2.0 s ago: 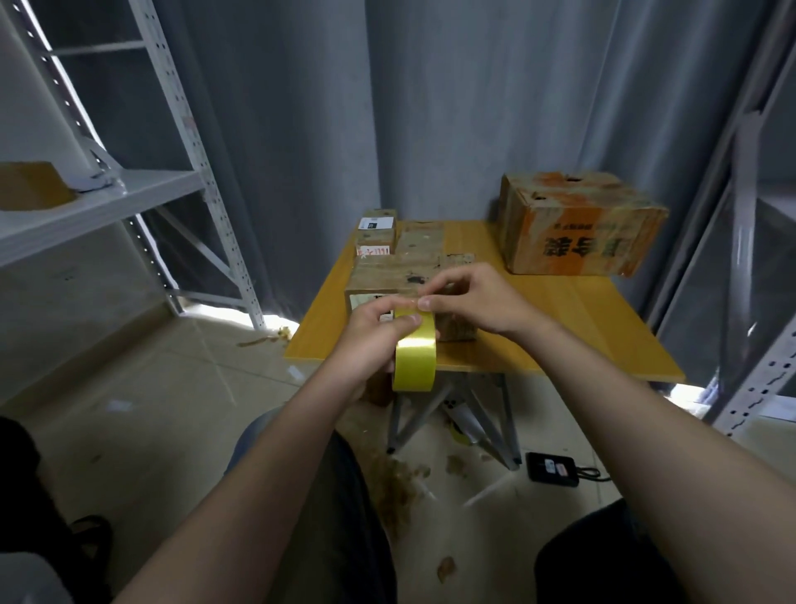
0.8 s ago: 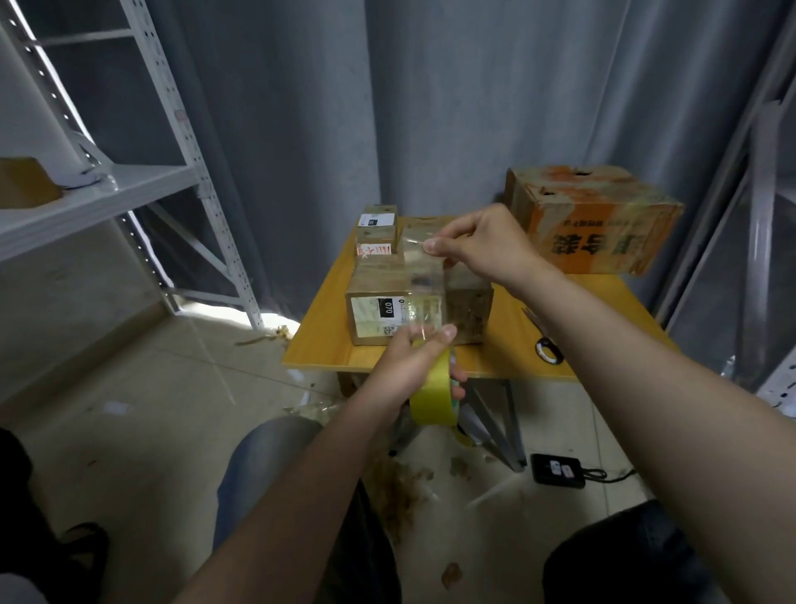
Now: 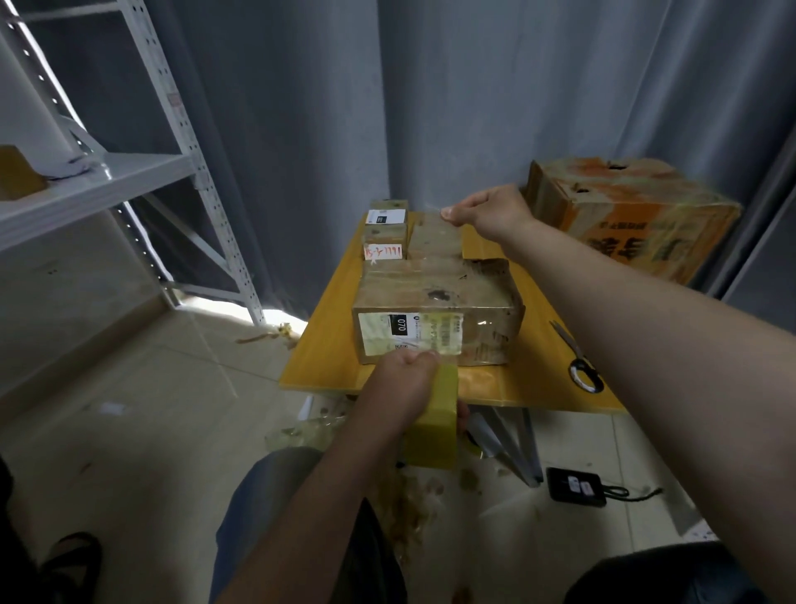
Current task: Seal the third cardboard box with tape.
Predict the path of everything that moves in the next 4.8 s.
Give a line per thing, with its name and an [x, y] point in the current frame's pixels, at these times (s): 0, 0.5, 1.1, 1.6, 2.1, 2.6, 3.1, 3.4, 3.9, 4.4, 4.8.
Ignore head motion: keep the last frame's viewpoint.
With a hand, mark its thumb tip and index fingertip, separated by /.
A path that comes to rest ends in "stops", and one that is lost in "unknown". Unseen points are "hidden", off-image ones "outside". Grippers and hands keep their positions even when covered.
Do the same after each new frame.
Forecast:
yellow tape roll: [433, 421] [438, 425] [439, 424] [447, 423] [479, 434] [476, 437] [511, 327] [472, 261] [474, 260] [489, 331] [487, 365]
medium cardboard box with yellowish shipping label: [438, 310] [438, 310] [438, 310] [438, 310] [438, 310] [447, 325] [444, 311] [444, 312] [452, 319] [454, 302] [460, 301]
left hand: [434, 345]/[439, 366] [437, 346]/[441, 358] [440, 352]/[447, 370] [453, 351]/[458, 368] [468, 377]/[426, 370] [410, 366]/[399, 287] [430, 280]/[410, 286] [420, 258]/[402, 274] [463, 321]/[440, 275] [459, 310]/[440, 271] [444, 324]/[423, 248]
right hand: [438, 213]/[448, 217] [437, 250]/[460, 255] [413, 254]/[440, 276] [428, 229]/[440, 240] [461, 369]/[456, 388] [464, 385]/[457, 407] [513, 288]/[489, 306] [473, 225]/[456, 243] [482, 208]/[451, 263] [491, 271]/[470, 311] [492, 306]/[467, 350]

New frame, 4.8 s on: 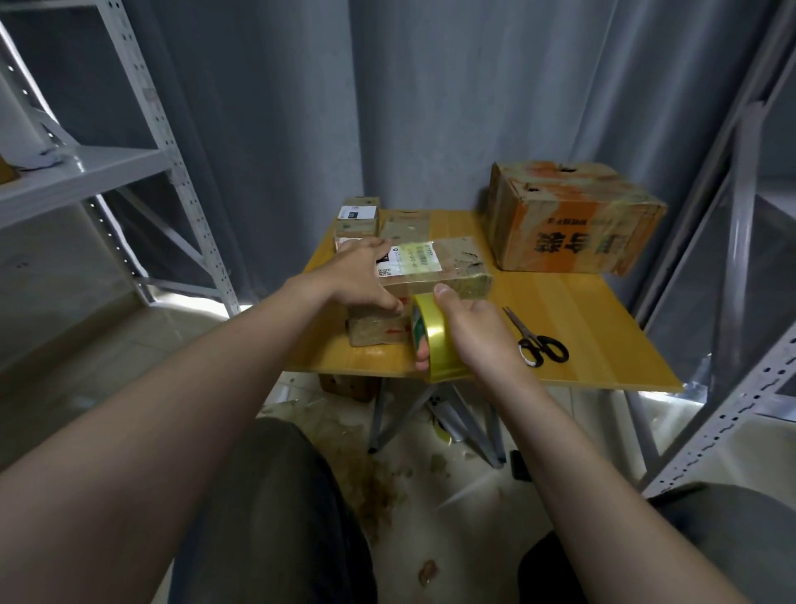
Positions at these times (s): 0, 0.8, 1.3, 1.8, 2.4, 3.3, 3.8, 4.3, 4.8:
yellow tape roll: [435, 338] [433, 359] [448, 288] [429, 253] [435, 255] [437, 361] [438, 364] [443, 264] [425, 220]
medium cardboard box with yellowish shipping label: [419, 286] [418, 291] [414, 296] [419, 307] [421, 308] [430, 296] [430, 297] [415, 276] [419, 276]
left hand: [404, 307]/[387, 239] [400, 306]/[388, 240] [411, 267]/[396, 269] [402, 273]/[405, 273] [416, 311]/[412, 277] [416, 306]/[400, 259] [410, 306]/[401, 258] [412, 244]/[400, 257] [401, 226]/[388, 238]
right hand: [439, 285]/[419, 325] [432, 312]/[419, 350] [452, 256]/[429, 280] [427, 220]/[415, 260] [444, 226]/[421, 261] [451, 311]/[427, 348] [448, 315]/[425, 352] [445, 224]/[421, 253] [425, 177]/[410, 218]

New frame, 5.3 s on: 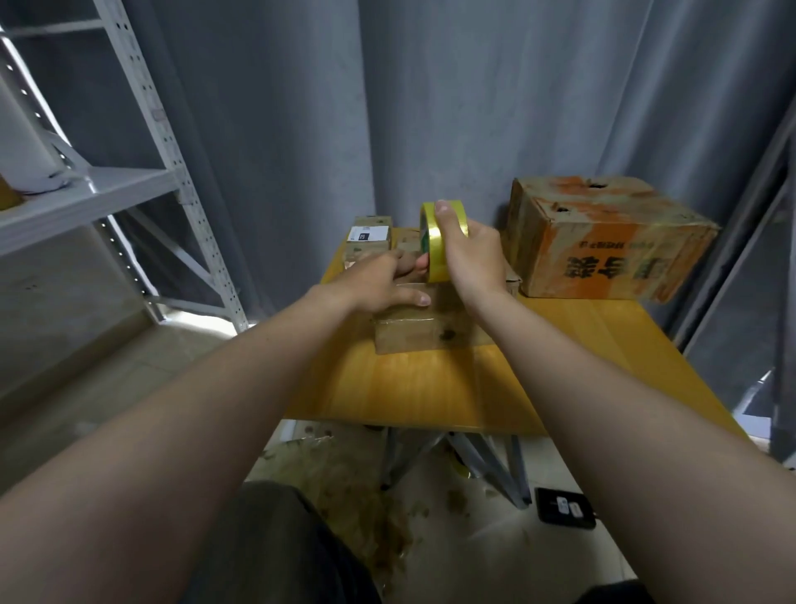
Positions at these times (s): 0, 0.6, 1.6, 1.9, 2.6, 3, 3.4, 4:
yellow tape roll: [442, 242] [446, 282] [454, 369] [462, 327] [447, 271] [438, 263] [451, 287] [458, 354]
left hand: [429, 297]/[423, 268] [428, 293]/[424, 269] [428, 305]/[421, 267] [428, 292]/[416, 294] [416, 277]/[401, 271] [434, 327]/[417, 269] [430, 318]/[413, 272] [429, 317]/[411, 270]
right hand: [440, 198]/[432, 247] [446, 223]/[441, 262] [455, 317]/[442, 353] [465, 270]/[443, 309] [446, 244]/[427, 275] [434, 228]/[419, 271] [446, 228]/[447, 280] [454, 296]/[440, 336]

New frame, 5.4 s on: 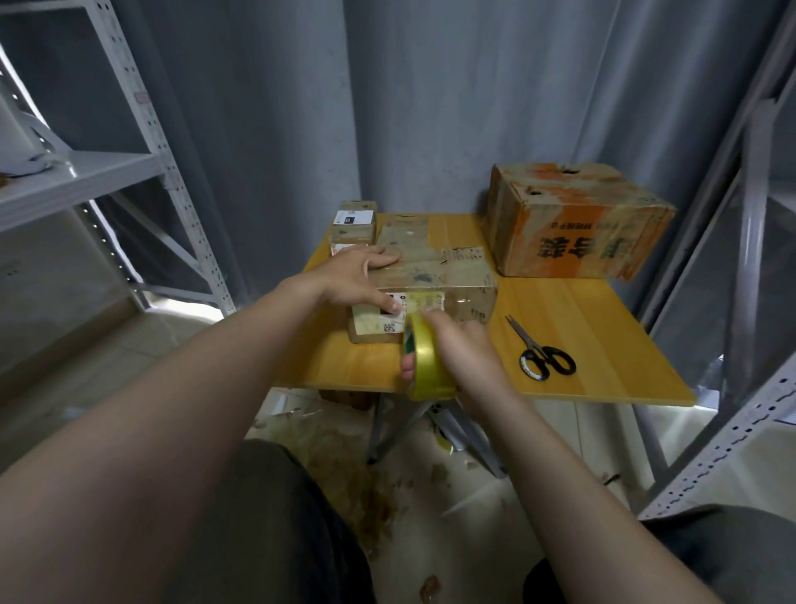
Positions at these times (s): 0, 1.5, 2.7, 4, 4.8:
yellow tape roll: [428, 357] [400, 405] [410, 407] [407, 410] [399, 439]
medium cardboard box with yellowish shipping label: [422, 290] [415, 308] stops
black-handled scissors: [539, 352] [539, 352] [527, 307] [468, 351] [466, 378]
left hand: [400, 309]/[395, 251] [392, 337]/[375, 358] [425, 356]/[425, 357] [427, 361]/[424, 363] [423, 392]/[416, 395]
right hand: [421, 310]/[415, 340] [404, 348]/[386, 362] [513, 293]/[513, 307] [475, 360]/[475, 361] [472, 385]/[471, 375]

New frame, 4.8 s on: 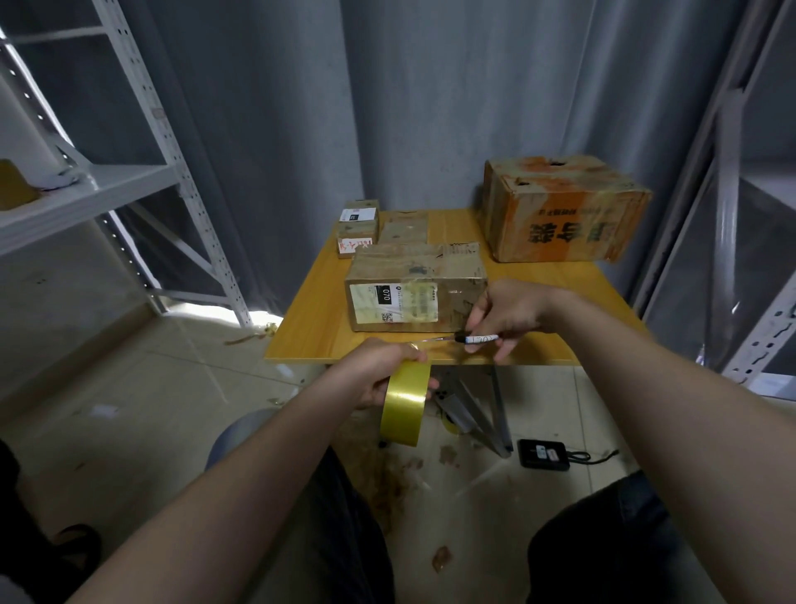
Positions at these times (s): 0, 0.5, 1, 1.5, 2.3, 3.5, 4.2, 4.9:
yellow tape roll: [405, 402] [419, 408] [423, 427] [445, 423] [423, 423] [400, 312] [420, 288] [505, 210]
black-handled scissors: [460, 338] [472, 311] [458, 310] [530, 321] [527, 331] stops
left hand: [425, 360]/[419, 365] [445, 366]/[444, 374] [451, 383]/[450, 390] [473, 377]/[473, 390] [447, 373]/[450, 389] [397, 268]/[409, 263] [403, 239]/[414, 238] [477, 182]/[471, 166]
right hand: [467, 351]/[468, 345] [476, 321]/[478, 316] [459, 325]/[457, 321] [523, 325]/[552, 337] [383, 251]/[403, 256] [396, 255]/[401, 257] [418, 245]/[422, 240] [482, 213]/[528, 171]

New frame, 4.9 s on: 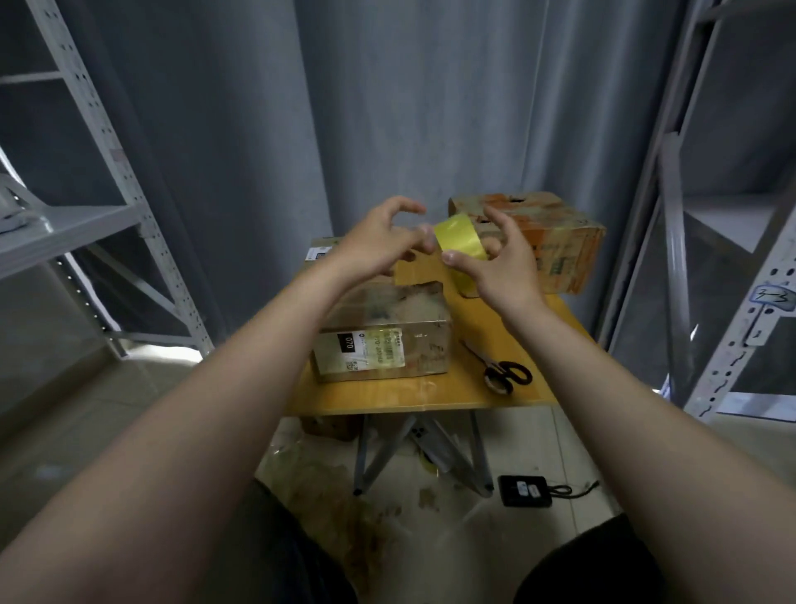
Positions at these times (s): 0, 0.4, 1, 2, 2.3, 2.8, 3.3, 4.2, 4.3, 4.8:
yellow tape roll: [463, 253] [502, 320] [509, 313] stops
medium cardboard box with yellowish shipping label: hidden hidden [403, 265] [408, 271] [408, 270] [402, 269] [404, 267] [416, 277] [418, 276] [394, 271]
left hand: [432, 228]/[427, 212] [370, 356]/[387, 284] [411, 284]/[366, 236] [414, 301]/[370, 247] [410, 295]/[371, 248] [384, 276]/[355, 250] [431, 306]/[378, 251] [414, 307]/[376, 260] [407, 305]/[376, 257] [416, 295]/[351, 242]
right hand: [441, 257]/[484, 214] [493, 327]/[509, 289] [443, 206]/[439, 229] [464, 229]/[452, 246] [468, 228]/[454, 245] [445, 231]/[426, 256] [444, 210]/[459, 230] [470, 225]/[445, 251] [454, 230]/[429, 246] [417, 225]/[430, 247]

